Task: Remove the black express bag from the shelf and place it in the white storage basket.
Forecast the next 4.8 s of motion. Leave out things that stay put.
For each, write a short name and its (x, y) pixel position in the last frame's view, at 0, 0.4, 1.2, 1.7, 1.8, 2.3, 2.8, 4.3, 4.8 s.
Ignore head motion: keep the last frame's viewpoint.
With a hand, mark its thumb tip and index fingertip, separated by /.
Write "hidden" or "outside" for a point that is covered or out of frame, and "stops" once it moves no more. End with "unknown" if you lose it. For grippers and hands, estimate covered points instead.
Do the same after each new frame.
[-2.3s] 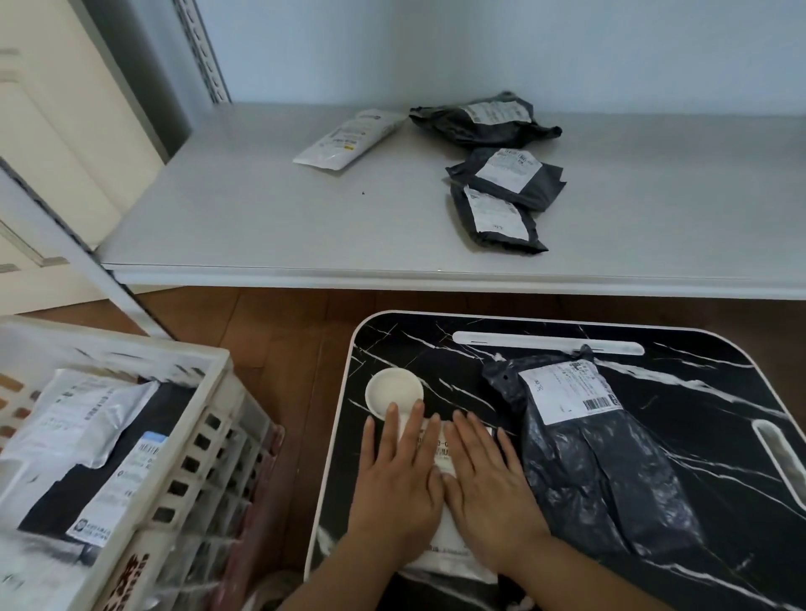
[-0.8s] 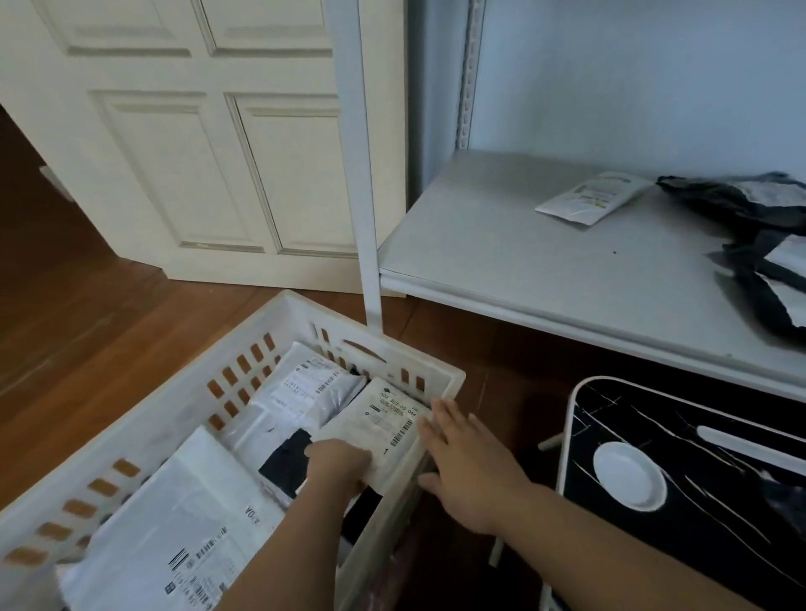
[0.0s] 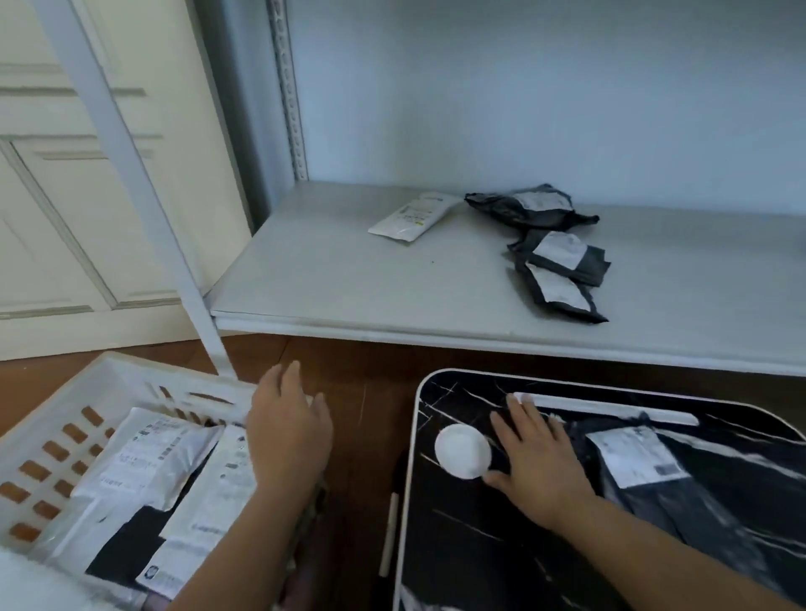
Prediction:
large dark gray express bag: (667, 504) (654, 508) (681, 511) (673, 517) (666, 502) (633, 525) (647, 523) (609, 516) (623, 509)
left hand: (315, 396)/(291, 366) (571, 441)/(546, 407) (615, 471)/(608, 472) (603, 473)/(607, 469) (592, 474)/(595, 471) (535, 474)/(530, 460) (591, 462)/(558, 413) (605, 550)/(553, 474) (628, 551)/(573, 455)
right hand: (477, 462)/(489, 400) (614, 492)/(689, 450) (676, 472)/(667, 449) (701, 489)/(720, 483) (702, 495)/(725, 485) (709, 533)/(699, 485) (648, 477)/(635, 464) (596, 564)/(593, 482) (611, 566)/(609, 466)

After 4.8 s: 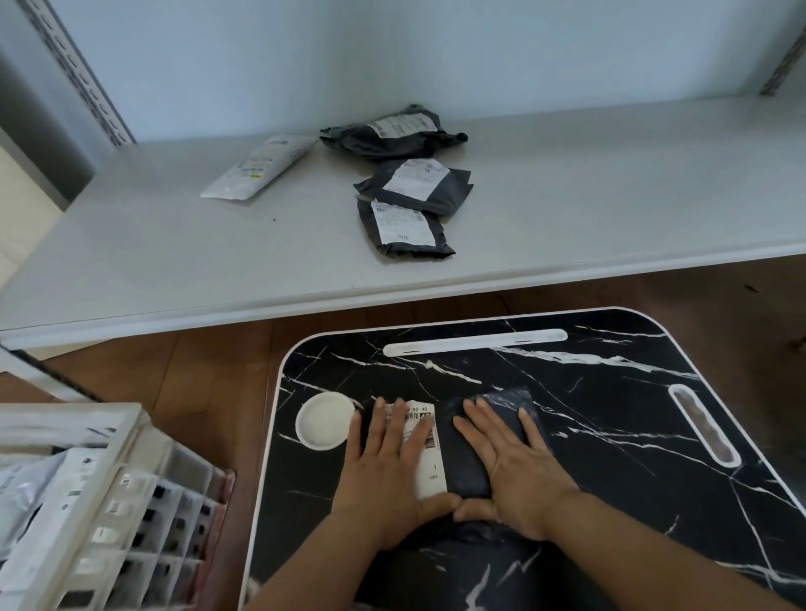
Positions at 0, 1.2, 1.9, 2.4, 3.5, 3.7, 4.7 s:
large dark gray express bag: (451, 456) outside outside outside hidden hidden hidden
small black express bag: (404, 228) (404, 228) (404, 228) (404, 228) (404, 228) (402, 221) (457, 416)
left hand: (465, 493)/(428, 403) outside outside outside (399, 247)/(387, 230) (398, 224)/(390, 212) (427, 471)/(417, 431)
right hand: (449, 512)/(463, 406) outside outside outside (484, 347)/(508, 317) (474, 334)/(488, 318) (498, 415)/(490, 365)

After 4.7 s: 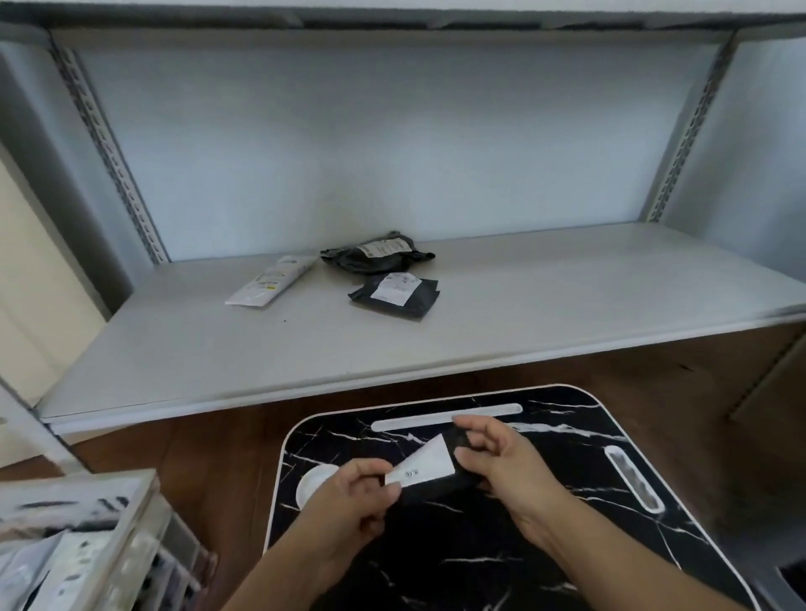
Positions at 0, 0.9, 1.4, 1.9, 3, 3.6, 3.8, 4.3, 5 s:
small black express bag: (428, 466) (438, 500) (443, 451) (412, 450) (424, 536) (427, 543) (426, 542) (428, 544) (448, 551)
left hand: (404, 500)/(398, 474) (409, 478)/(405, 487) (419, 425)/(419, 429) (368, 408)/(386, 438) (374, 481)/(361, 475) (418, 510)/(407, 490) (418, 508)/(408, 488) (417, 522)/(411, 479) (424, 522)/(415, 481)
right hand: (454, 459)/(447, 422) (460, 501)/(461, 489) (468, 431)/(461, 446) (417, 417)/(442, 387) (471, 458)/(477, 460) (428, 506)/(427, 491) (428, 506)/(428, 485) (426, 526)/(429, 476) (419, 545)/(436, 473)

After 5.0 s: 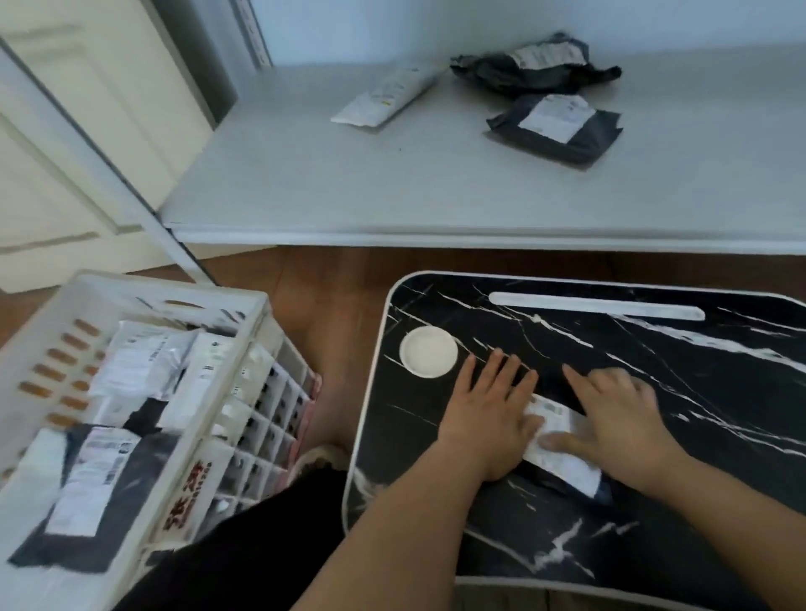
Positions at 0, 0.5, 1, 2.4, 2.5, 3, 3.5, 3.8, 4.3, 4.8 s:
small black express bag: (558, 443) (434, 350) (135, 343) hidden hidden hidden hidden hidden hidden hidden
flat black express bag: (555, 125) (555, 125) (555, 125) (555, 125) (555, 125) (546, 125) (538, 235) (544, 391) (529, 410) (506, 403)
left hand: (539, 411)/(532, 364) (431, 340)/(417, 333) (110, 356)/(111, 345) (481, 220)/(477, 179) (515, 203)/(511, 167) (523, 200)/(515, 197) (521, 242)/(449, 225) (485, 373)/(496, 360) (490, 355)/(493, 353) (465, 335)/(470, 328)
right hand: (531, 433)/(560, 361) (441, 358)/(445, 339) (190, 324)/(200, 286) (516, 219)/(534, 208) (558, 191)/(579, 181) (559, 190)/(557, 174) (579, 332)/(565, 288) (579, 439)/(612, 473) (610, 379)/(615, 361) (587, 427)/(590, 427)

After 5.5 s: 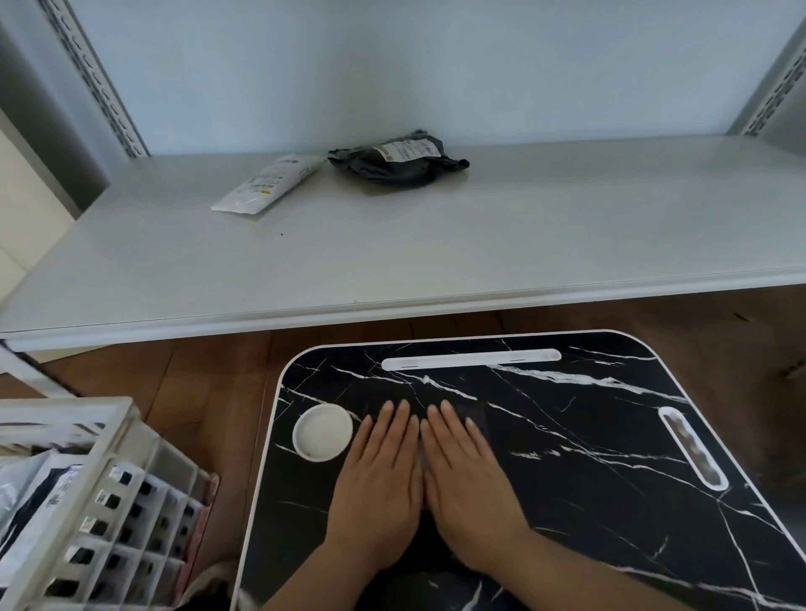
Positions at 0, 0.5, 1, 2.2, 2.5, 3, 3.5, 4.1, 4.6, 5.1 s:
flat black express bag: (422, 472) (418, 438) (415, 418) (424, 434) (422, 434) (421, 430) (417, 435) (355, 401) (29, 449) outside
left hand: (419, 451)/(410, 422) (412, 426)/(403, 389) (410, 399)/(406, 360) (427, 415)/(403, 371) (430, 454)/(400, 378) (426, 451)/(392, 376) (393, 419)/(362, 411) (287, 402)/(296, 388) outside (41, 514)/(2, 507)
right hand: (426, 454)/(429, 436) (419, 427)/(421, 400) (418, 401)/(409, 366) (418, 463)/(430, 386) (432, 481)/(441, 388) (433, 475)/(444, 385) (434, 465)/(441, 422) (364, 444)/(365, 418) outside/(5, 398) (2, 535)/(22, 501)

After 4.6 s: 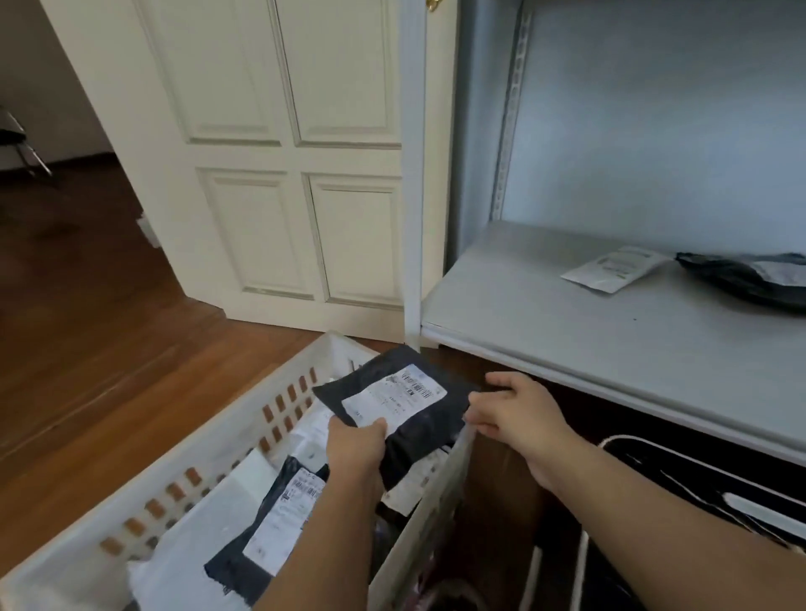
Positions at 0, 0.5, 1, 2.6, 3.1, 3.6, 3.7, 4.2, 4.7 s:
flat black express bag: (395, 403) (344, 428) stops
crumpled black express bag: (753, 278) (753, 278) (753, 278) (763, 286) (781, 363) (783, 575) (734, 592) outside outside
left hand: (382, 419)/(362, 411) (404, 456)/(374, 435) (495, 408)/(470, 364) (749, 369)/(719, 339) (769, 372)/(708, 347) (769, 539)/(760, 520) (740, 557)/(744, 547) (689, 533)/(675, 538) (696, 525)/(695, 540)
right hand: (468, 397)/(478, 376) (417, 463)/(418, 444) (516, 429)/(520, 393) (769, 331)/(748, 299) outside outside outside outside outside

